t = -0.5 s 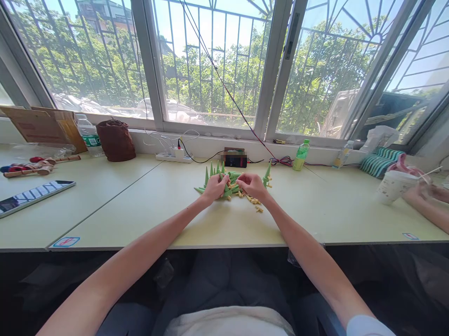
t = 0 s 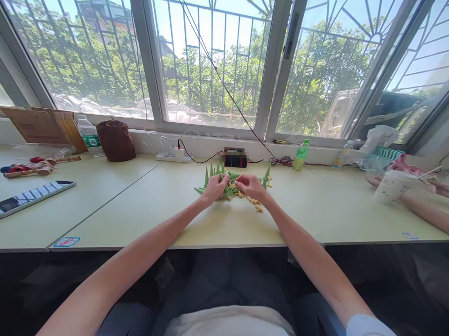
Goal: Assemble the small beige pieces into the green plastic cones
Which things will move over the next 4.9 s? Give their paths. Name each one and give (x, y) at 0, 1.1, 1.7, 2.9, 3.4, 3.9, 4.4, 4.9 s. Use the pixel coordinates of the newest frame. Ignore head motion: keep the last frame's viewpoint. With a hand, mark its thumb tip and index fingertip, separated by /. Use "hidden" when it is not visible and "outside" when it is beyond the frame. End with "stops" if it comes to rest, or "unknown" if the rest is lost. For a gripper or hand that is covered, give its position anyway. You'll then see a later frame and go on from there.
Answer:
right hand: (235, 183)/(236, 186) (233, 184)/(239, 192) (232, 185)/(239, 194) (231, 189)/(239, 196) (231, 187)/(239, 196) (232, 186)/(240, 195) (233, 187)/(238, 194) (231, 188)/(235, 191)

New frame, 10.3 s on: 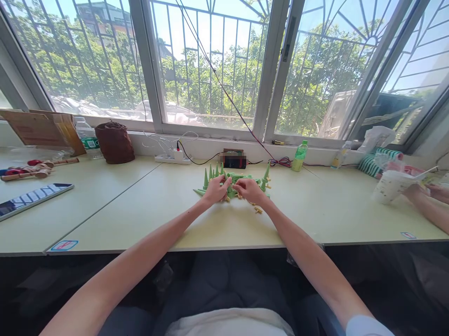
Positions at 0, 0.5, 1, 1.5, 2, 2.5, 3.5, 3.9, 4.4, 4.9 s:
green plastic cone: (227, 185) (227, 184) (231, 189) (236, 196) (236, 193) (223, 183) (219, 178) (213, 176) (211, 191) (210, 194)
left hand: (233, 179)/(229, 186) (233, 179)/(229, 186) (236, 180)/(231, 188) (243, 193)/(235, 196) (238, 192)/(236, 191) (229, 183)/(229, 184) (224, 173)/(223, 180) (217, 169)/(216, 177) (215, 189)/(213, 190) (217, 199)/(214, 195)
right hand: (233, 186)/(237, 192) (232, 186)/(240, 194) (242, 172)/(244, 185) (236, 177)/(241, 188) (233, 183)/(241, 190) (255, 165)/(253, 172) (254, 172)/(253, 171) (255, 175)/(254, 175) (244, 176)/(245, 182) (242, 179)/(244, 186)

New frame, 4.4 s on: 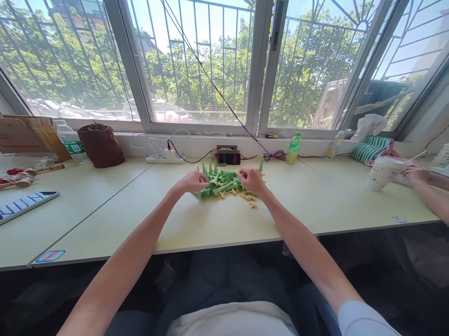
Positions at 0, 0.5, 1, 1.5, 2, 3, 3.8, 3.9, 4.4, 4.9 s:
green plastic cone: hidden hidden hidden (211, 175) (213, 174) (226, 183) (217, 176) (219, 171) stops
small beige piece: hidden hidden hidden hidden hidden hidden hidden hidden (243, 198) (245, 187)
left hand: (209, 187)/(208, 188) (212, 197)/(209, 193) (211, 192)/(210, 189) (214, 181)/(213, 179) (222, 181)/(225, 174) (232, 187)/(232, 182) (228, 180)/(228, 176) stops
right hand: (238, 172)/(239, 178) (236, 176)/(239, 182) (241, 186)/(243, 189) (250, 195)/(251, 195) (254, 200)/(253, 198) (245, 199)/(246, 200) (245, 197)/(246, 200) (246, 197)/(245, 200) (245, 203)/(249, 200) (247, 190)/(249, 192)

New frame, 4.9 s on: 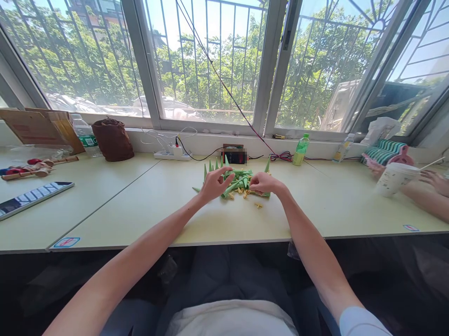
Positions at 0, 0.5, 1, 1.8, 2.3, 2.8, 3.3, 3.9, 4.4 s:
small beige piece: (250, 186) (253, 166) (248, 165) (238, 175) stops
left hand: (233, 176)/(233, 173) (234, 178)/(235, 175) (238, 180)/(237, 174) (240, 183)/(239, 179) (239, 180)/(234, 168) (238, 180)/(238, 175) (237, 178)/(237, 176) (236, 174)/(234, 178) (235, 172)/(232, 178)
right hand: (252, 189)/(254, 191) (251, 164)/(252, 166) (247, 166)/(248, 167) (237, 176)/(239, 176) (239, 174)/(238, 173) (240, 171)/(244, 171) stops

